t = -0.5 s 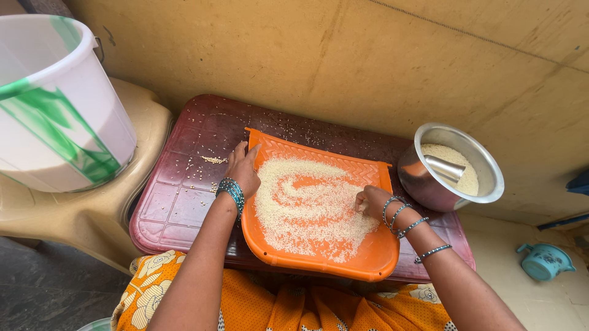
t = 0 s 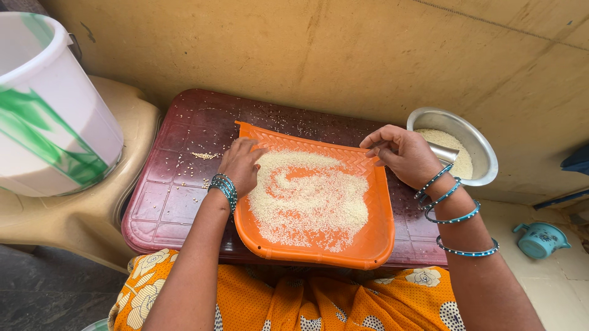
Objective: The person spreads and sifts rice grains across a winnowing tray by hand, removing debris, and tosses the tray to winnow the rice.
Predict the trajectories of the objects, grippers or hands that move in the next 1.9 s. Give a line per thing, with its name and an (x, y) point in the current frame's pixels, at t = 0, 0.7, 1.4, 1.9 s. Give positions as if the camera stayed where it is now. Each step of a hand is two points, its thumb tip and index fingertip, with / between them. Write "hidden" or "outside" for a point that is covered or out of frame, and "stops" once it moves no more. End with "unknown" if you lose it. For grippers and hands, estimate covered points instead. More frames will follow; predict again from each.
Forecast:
left hand: (253, 168)/(263, 147) (260, 173)/(273, 171) (262, 174)/(273, 170) (248, 170)/(268, 152)
right hand: (375, 151)/(365, 148) (357, 207)/(344, 205) (332, 187)/(324, 181) (315, 159)/(307, 151)

